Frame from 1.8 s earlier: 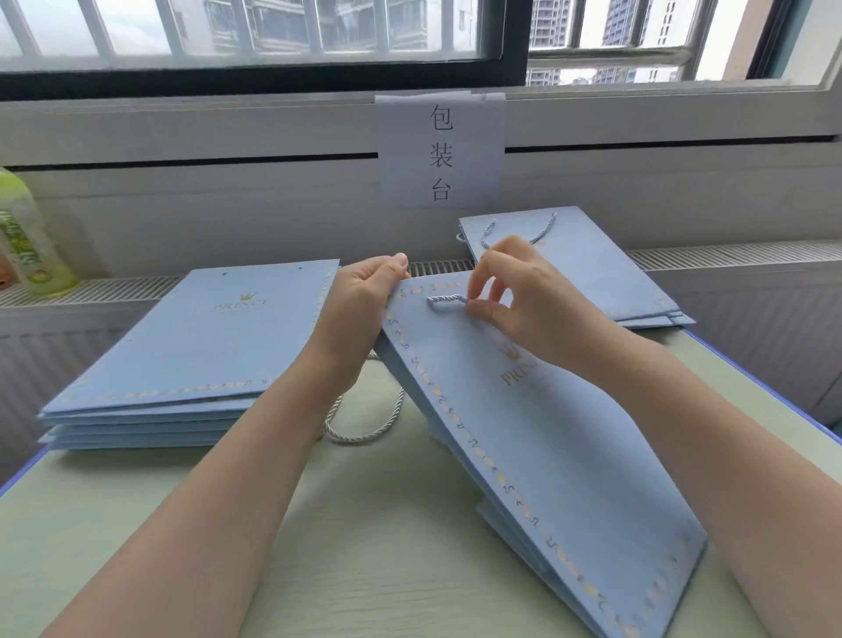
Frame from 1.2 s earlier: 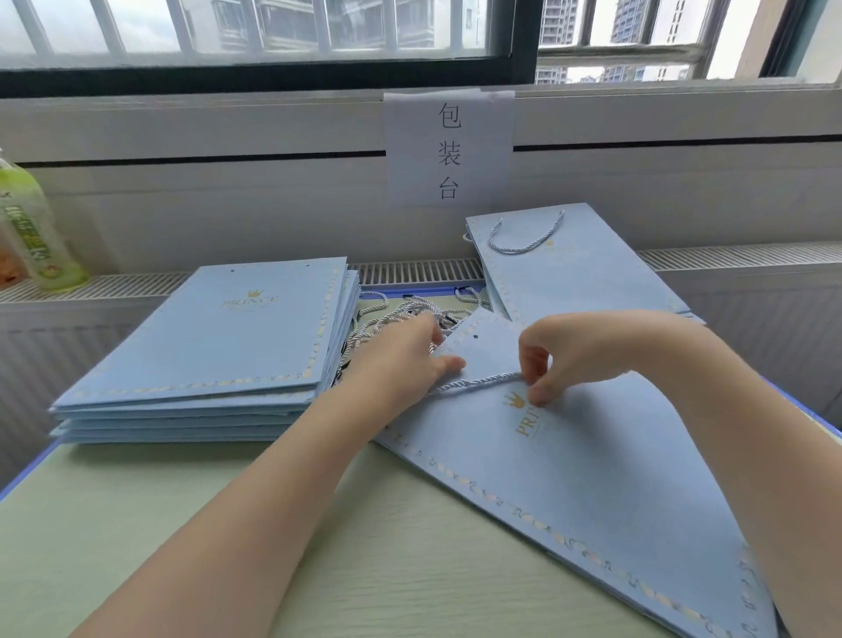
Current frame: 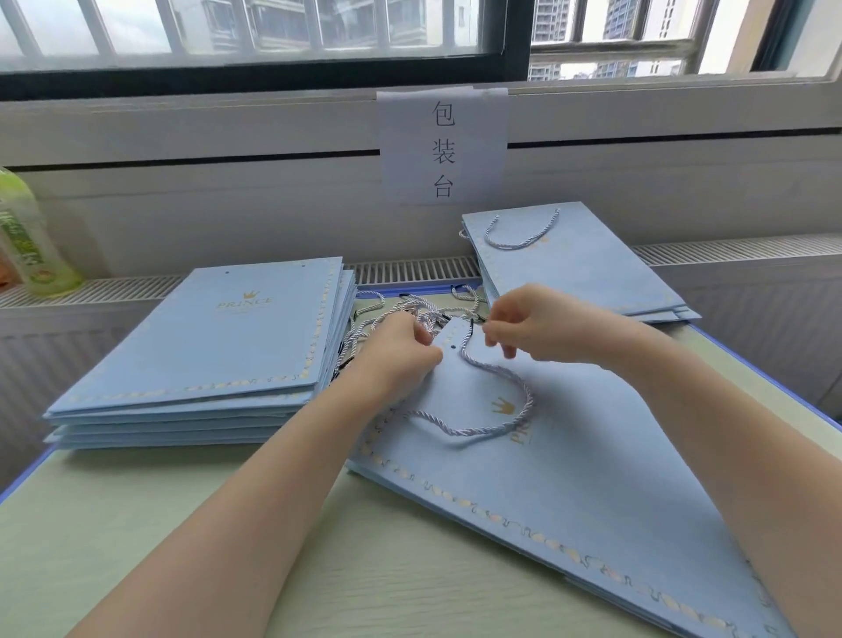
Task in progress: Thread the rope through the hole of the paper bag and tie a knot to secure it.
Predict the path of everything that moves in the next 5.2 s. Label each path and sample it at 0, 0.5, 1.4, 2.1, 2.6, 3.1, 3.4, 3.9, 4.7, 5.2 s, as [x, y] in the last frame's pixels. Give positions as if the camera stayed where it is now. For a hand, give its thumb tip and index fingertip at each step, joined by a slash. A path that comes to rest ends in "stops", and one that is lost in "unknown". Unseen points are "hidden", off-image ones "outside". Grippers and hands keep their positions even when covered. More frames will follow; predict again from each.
light blue paper gift bag: [585, 467] [566, 473] [555, 457] [560, 444] [481, 350] [416, 237] [459, 165] [498, 117] [573, 422] [563, 426]
silver twisted rope handle: [524, 401] [497, 443] [501, 407] [505, 379] [478, 308] [385, 240] hidden hidden hidden hidden
left hand: [429, 354]/[438, 350] [411, 362]/[426, 350] [424, 335]/[451, 315] [447, 297]/[448, 334] [358, 257]/[365, 269] [294, 265]/[295, 261] [340, 212]/[317, 201] [371, 215]/[368, 194] [386, 348]/[415, 353] [385, 352]/[389, 356]
right hand: [484, 323]/[492, 345] [468, 338]/[466, 340] [452, 299]/[456, 308] [480, 270]/[481, 275] [504, 273]/[481, 277] [483, 284]/[488, 247] [548, 192]/[563, 194] [603, 141]/[628, 114] [464, 328]/[464, 309] [459, 341]/[457, 322]

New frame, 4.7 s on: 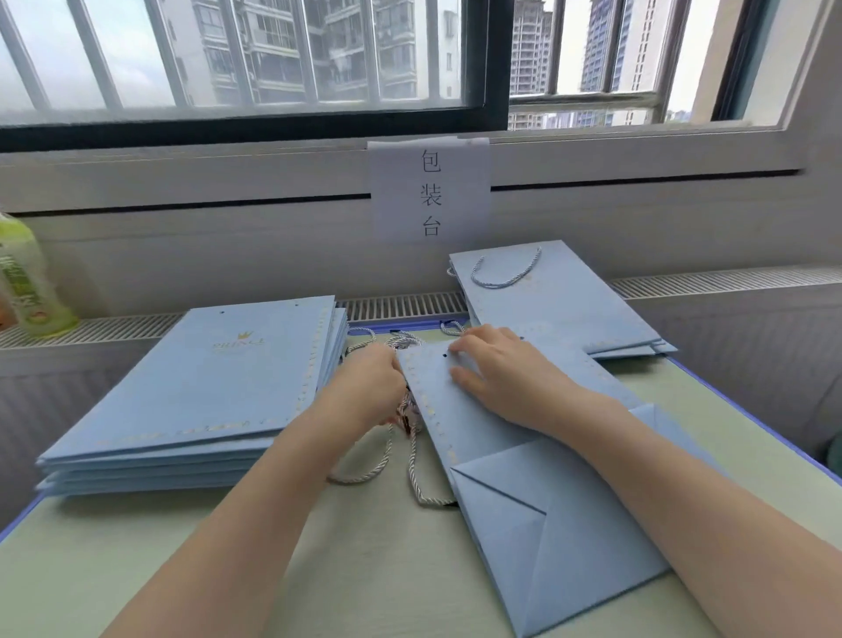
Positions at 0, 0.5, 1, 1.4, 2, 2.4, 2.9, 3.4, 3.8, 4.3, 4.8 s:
light blue paper gift bag: [553, 460] [544, 465] [544, 465] [544, 465] [544, 465] [544, 465] [553, 476] [546, 482] [553, 485] [548, 482] [540, 477]
silver twisted rope handle: [366, 476] [369, 478] [418, 367] [458, 311] [474, 358] [485, 356] [560, 352] [530, 338] [558, 348] [553, 339] [448, 369]
left hand: [376, 388]/[404, 392] [375, 391]/[378, 395] [425, 309]/[428, 311] [429, 330]/[442, 349] [431, 345]/[444, 341] [430, 370]/[418, 344] [427, 354]/[422, 343] [422, 351]/[423, 348] [417, 316]/[429, 348] [437, 334]/[442, 358] [424, 340]/[421, 370]
right hand: [451, 366]/[451, 347] [447, 379]/[445, 360] [423, 335]/[414, 310] [520, 261]/[500, 266] [455, 314]/[448, 313] [477, 327]/[476, 342] [454, 353]/[452, 354] [443, 366]/[456, 368] [444, 357]/[445, 339] [438, 340]/[441, 327] [455, 364]/[459, 365]

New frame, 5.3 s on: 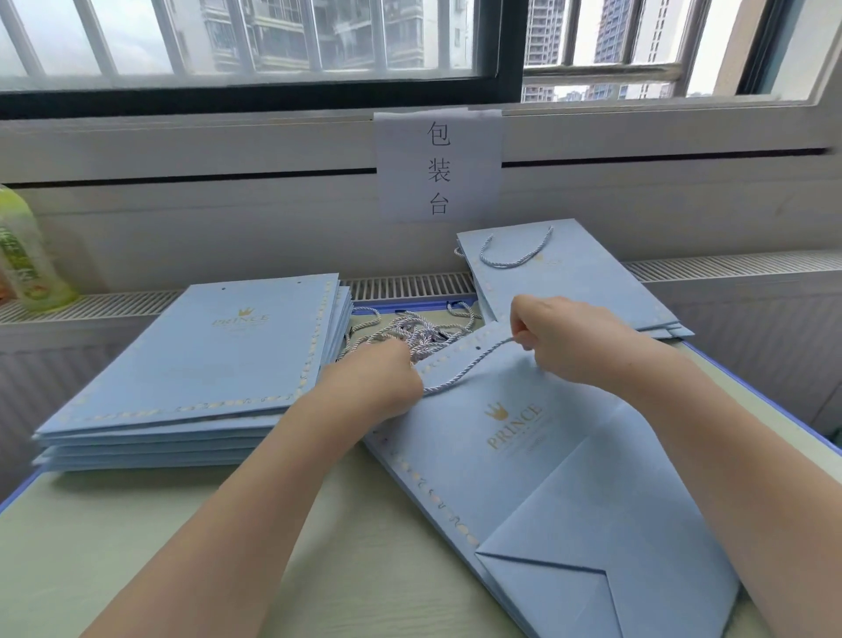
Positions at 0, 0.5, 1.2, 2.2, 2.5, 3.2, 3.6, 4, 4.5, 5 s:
light blue paper gift bag: [559, 474] [557, 474] [544, 499] [538, 491] [541, 491] [536, 492] [543, 485] [549, 481] [519, 442] [389, 289]
silver twisted rope handle: [489, 353] [511, 431] [505, 454] [499, 465] [495, 458] [504, 453] [510, 449] [503, 432] [499, 366] [348, 264]
left hand: [397, 371]/[397, 381] [449, 356]/[439, 339] [435, 380]/[430, 365] [427, 357]/[431, 355] [427, 357]/[430, 350] [415, 351]/[446, 346] [429, 371]/[456, 353] [434, 347]/[446, 359] [400, 309]/[399, 326] [259, 292]/[240, 290]
right hand: [533, 330]/[521, 333] [478, 354]/[492, 365] [480, 343]/[467, 342] [451, 341]/[457, 346] [449, 335]/[449, 342] [444, 340]/[445, 330] [447, 330]/[442, 322] [457, 322]/[443, 319] [512, 283]/[486, 278] [559, 299]/[522, 249]

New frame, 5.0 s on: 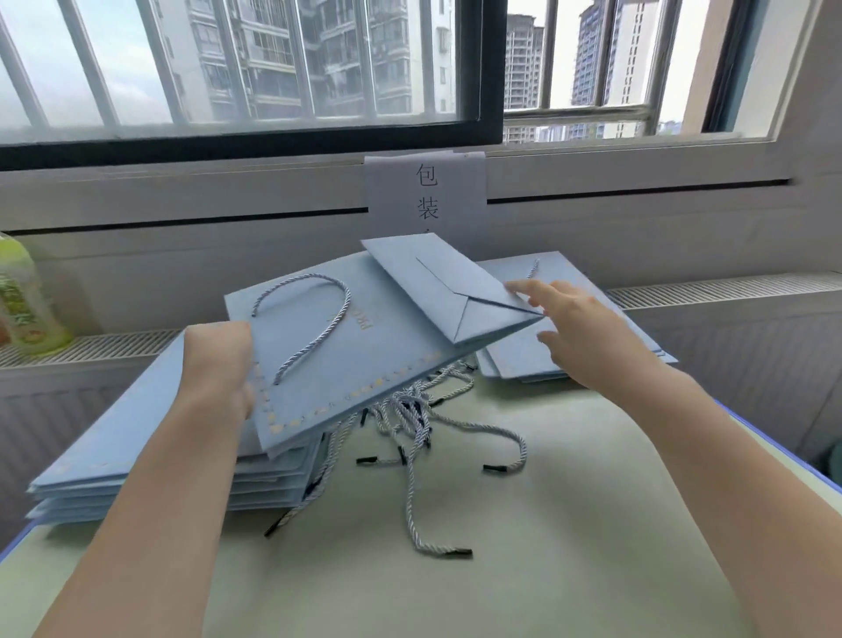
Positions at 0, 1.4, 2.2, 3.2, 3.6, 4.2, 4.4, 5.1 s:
light blue paper gift bag: [382, 329] [559, 307] stops
light blue paper gift bag: [158, 401] [158, 401] [158, 401] [197, 401] [233, 384] [473, 346] [477, 407] [579, 500]
silver twisted rope handle: [410, 493] [410, 493] [410, 493] [444, 462] [464, 412] [454, 396] [451, 391] [440, 373]
left hand: [256, 334]/[237, 335] [410, 398]/[403, 381] [403, 399]/[398, 395] [315, 371]/[302, 377] [331, 324]/[324, 349] [359, 307]/[310, 291] [349, 304]/[330, 325] [463, 366]/[457, 349]
right hand: [545, 333]/[508, 285] [641, 324]/[646, 330] [486, 377]/[488, 351] [419, 403]/[409, 397] [447, 351]/[420, 345] [530, 279]/[517, 310] [532, 311]/[555, 349] [447, 350]/[438, 354]

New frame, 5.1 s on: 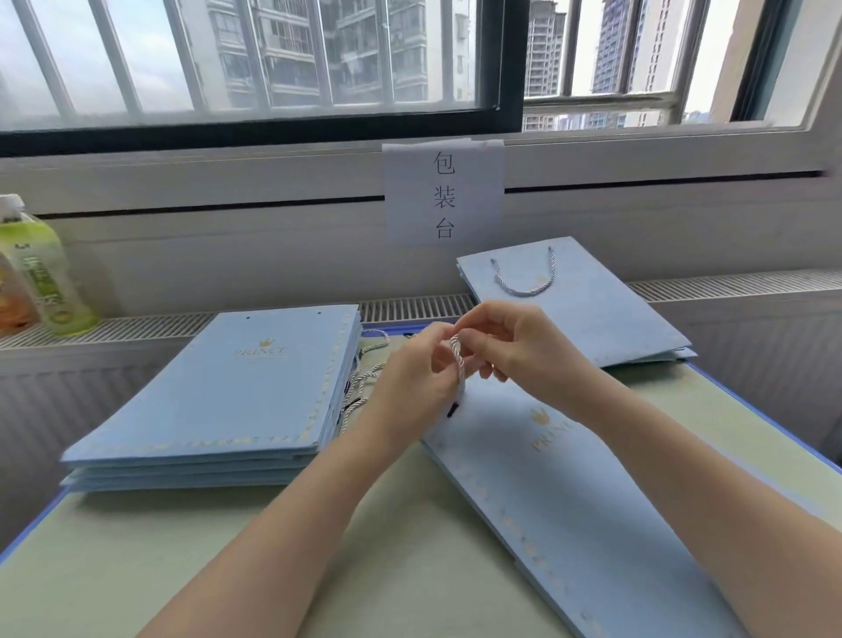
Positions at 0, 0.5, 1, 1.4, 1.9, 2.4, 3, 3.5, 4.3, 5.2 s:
light blue paper gift bag: [592, 487] [592, 487] [588, 490] [588, 491] [586, 489] [590, 489] [588, 499] [580, 491] [569, 508] [569, 511]
silver twisted rope handle: [457, 358] [478, 332] [470, 353] [607, 391] hidden hidden [455, 397] [465, 399] [473, 326] [516, 445]
left hand: [478, 353]/[473, 336] [445, 331]/[453, 331] [444, 363]/[426, 370] [431, 391]/[425, 400] [446, 360]/[443, 364] [431, 382]/[449, 384] [434, 409]/[452, 401] [433, 364]/[440, 387] [500, 367]/[500, 343] [448, 357]/[439, 357]
right hand: [463, 337]/[454, 340] [498, 324]/[488, 326] [469, 341]/[466, 353] [449, 390]/[449, 390] [446, 384]/[442, 348] [443, 387]/[446, 357] [441, 390]/[430, 364] [463, 401]/[474, 392] [480, 309]/[470, 300] [481, 341]/[470, 353]

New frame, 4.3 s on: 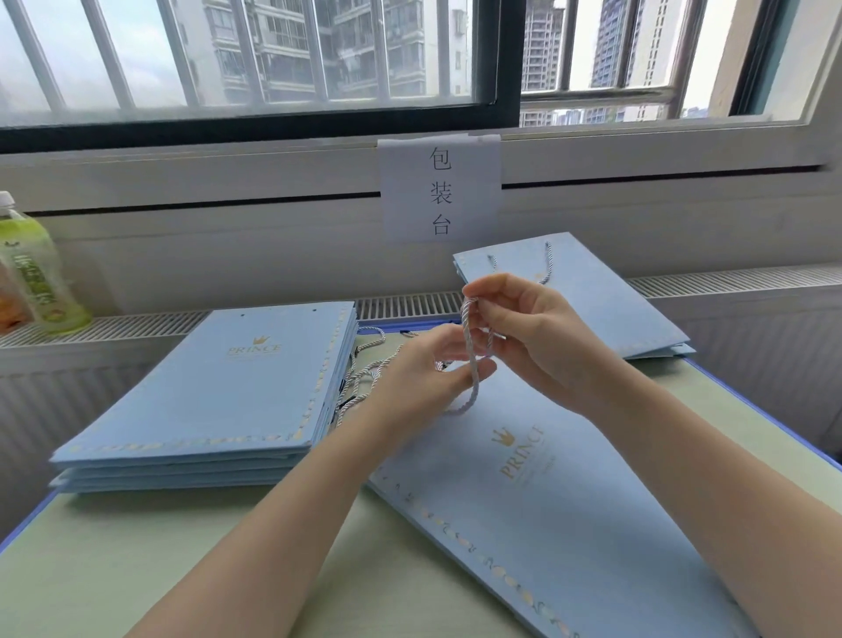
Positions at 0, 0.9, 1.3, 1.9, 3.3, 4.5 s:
light blue paper gift bag: [566, 506] [565, 509] [555, 500] [552, 504] [579, 484] [406, 289]
silver twisted rope handle: [468, 322] [513, 443] [502, 449] [495, 446] [498, 345] hidden
left hand: [495, 363]/[496, 340] [443, 354]/[434, 354] [407, 372]/[439, 375] [429, 398]/[453, 383] [451, 383]/[432, 403] [289, 292]/[293, 273]
right hand: [476, 305]/[465, 296] [477, 338]/[466, 350] [487, 353]/[490, 369] [455, 361]/[444, 368] [521, 278]/[504, 261] [578, 196]/[488, 250]

